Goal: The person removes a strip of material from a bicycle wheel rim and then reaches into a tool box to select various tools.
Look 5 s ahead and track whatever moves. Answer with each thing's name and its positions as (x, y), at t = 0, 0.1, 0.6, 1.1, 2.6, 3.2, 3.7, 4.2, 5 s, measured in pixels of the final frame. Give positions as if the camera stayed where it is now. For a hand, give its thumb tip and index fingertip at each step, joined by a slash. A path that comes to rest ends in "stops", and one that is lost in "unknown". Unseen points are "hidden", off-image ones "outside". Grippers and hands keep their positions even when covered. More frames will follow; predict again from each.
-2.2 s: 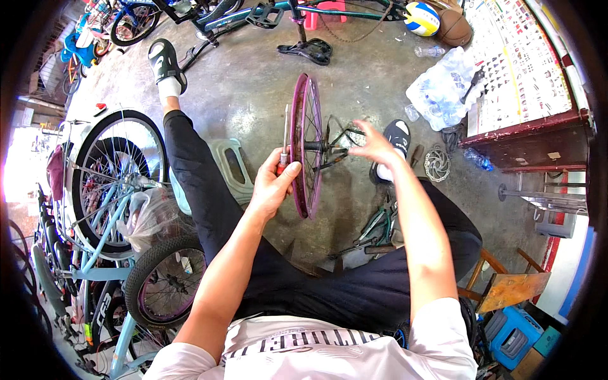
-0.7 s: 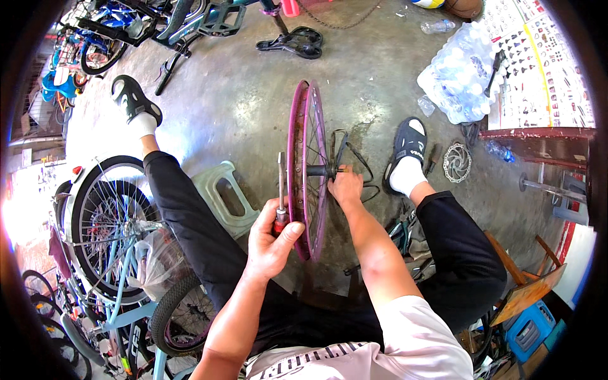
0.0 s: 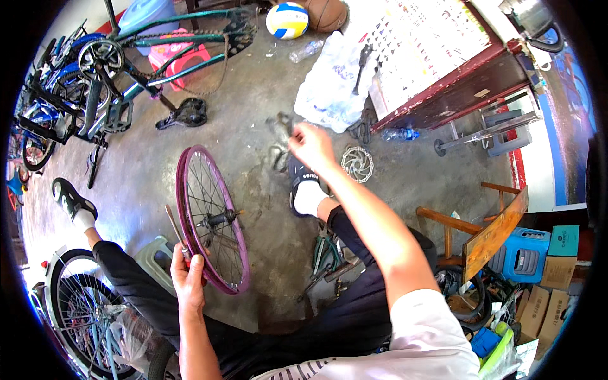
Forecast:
purple bicycle wheel: (214, 220) (214, 219) (212, 219) (215, 221) (217, 209) (223, 202) (220, 203) (227, 200) (233, 204)
red-handled screwdriver: (178, 236) (178, 234) (176, 236) (181, 232) (103, 310) (127, 302) (120, 304) (114, 306) (114, 306)
black rim strip: (280, 141) (319, 93) (384, 95) hidden hidden hidden hidden hidden hidden
left hand: (199, 254)/(195, 244) (197, 251)/(194, 243) (195, 257)/(191, 244) (208, 251)/(201, 237) (200, 230)/(195, 222) (218, 234)/(214, 234) (210, 234)/(206, 236) (219, 232)/(218, 236) (258, 229)/(264, 240)
right hand: (292, 143)/(297, 138) (325, 115)/(331, 112) (390, 99)/(392, 99) (373, 101)/(374, 97) (224, 191)/(233, 180) (229, 178)/(235, 174) (223, 172)/(232, 173) (234, 165)/(240, 168) (237, 181)/(241, 183)

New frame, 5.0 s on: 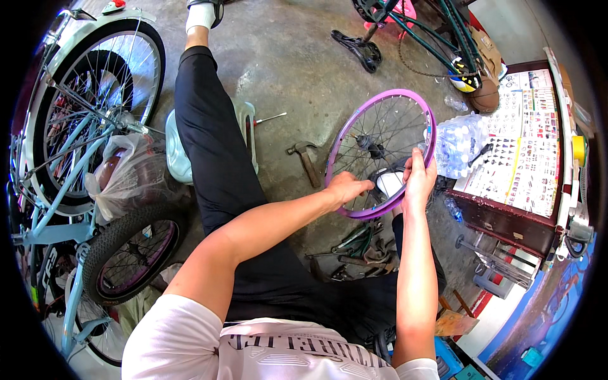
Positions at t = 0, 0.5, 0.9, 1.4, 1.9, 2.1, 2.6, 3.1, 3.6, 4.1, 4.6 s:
purple bicycle wheel: (381, 154) (382, 150) (382, 150) (381, 149) (380, 150) (378, 150) (383, 151) (379, 148) (380, 149) (374, 158) (364, 147)
left hand: (374, 185)/(360, 195) (343, 163)/(339, 166) (338, 166)/(337, 163) (346, 180)/(342, 169) (371, 173)/(357, 184) (373, 175)/(359, 185) (348, 174)/(341, 166) (345, 174)/(340, 168) (342, 157)/(336, 152) (423, 138)/(404, 107) (400, 118)/(378, 98)
right hand: (417, 149)/(414, 152) (418, 142)/(414, 148) (418, 140)/(415, 147) (415, 139)/(413, 147) (414, 140)/(412, 146) (412, 141)/(410, 146) (418, 142)/(416, 147) (412, 133)/(411, 141) (415, 136)/(413, 143) (396, 138)/(398, 139) (421, 211)/(439, 196)

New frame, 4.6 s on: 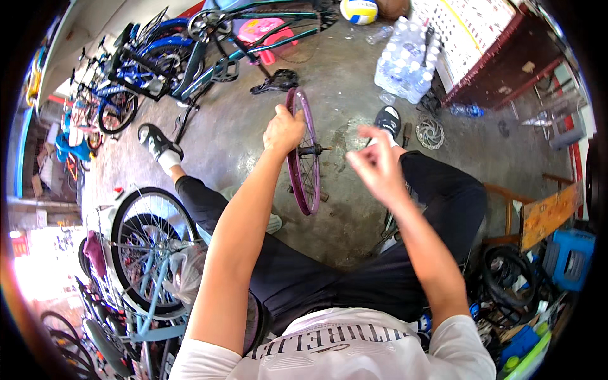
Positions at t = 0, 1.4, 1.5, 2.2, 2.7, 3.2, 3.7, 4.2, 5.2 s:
purple bicycle wheel: (304, 151) (274, 132) (272, 131) (274, 134) (274, 134) (275, 134) (272, 133) (273, 131) (271, 126)
large silver adjustable wrench: hidden (443, 296) (443, 296) (443, 296) (443, 296) (443, 296) (427, 302) (435, 298) (432, 290)
left hand: (302, 111)/(282, 114) (265, 92)/(257, 96) (266, 92)/(257, 96) (269, 94)/(260, 96) (267, 92)/(260, 96) (266, 91)/(259, 94) (261, 91)/(255, 94) (263, 89)/(255, 92) (262, 85)/(256, 91)
right hand: (353, 157)/(365, 130) (397, 290)/(415, 284) (393, 289)/(407, 280) (406, 293)/(407, 285) (401, 284)/(407, 278) (391, 279)/(397, 271) (427, 283)/(437, 278) (410, 299)/(424, 304) (411, 280)/(413, 289)

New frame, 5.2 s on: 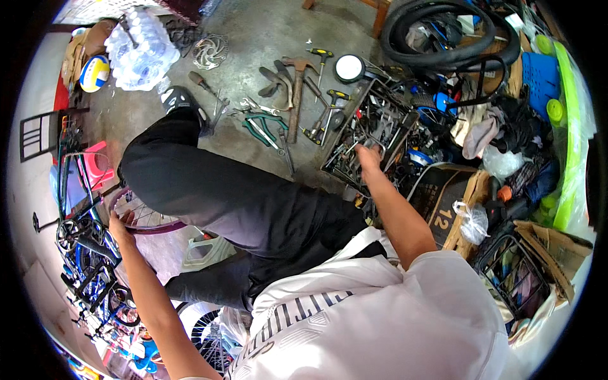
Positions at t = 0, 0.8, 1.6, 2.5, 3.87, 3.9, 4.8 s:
left hand: (112, 211)/(118, 212) (112, 210)/(117, 212) (112, 211)/(117, 211) (111, 204)/(116, 206) (110, 195)/(116, 196) (110, 197)/(116, 198) (113, 201)/(119, 203)
right hand: (356, 146)/(374, 145) (367, 173)/(375, 161) (359, 150)/(368, 155) (335, 195)/(342, 174) (338, 157)/(359, 157) (333, 159)/(358, 157) (356, 172)/(362, 165)

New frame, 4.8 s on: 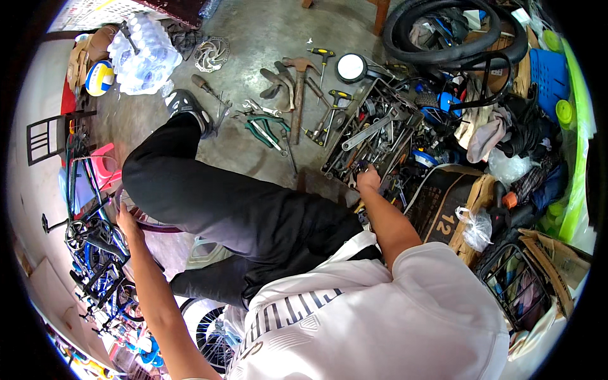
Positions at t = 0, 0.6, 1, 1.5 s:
purple bicycle wheel: (147, 216) (160, 213) (169, 204) (170, 209)
round silver spoke wrench: (362, 166) (365, 171) (369, 141) (264, 16)
left hand: (120, 201)/(126, 203) (125, 212)/(129, 212) (127, 209)/(133, 210) (141, 202)/(143, 211)
right hand: (361, 172)/(368, 165) (365, 165)/(369, 168) (376, 144)/(381, 150) (276, 13)/(280, 18)

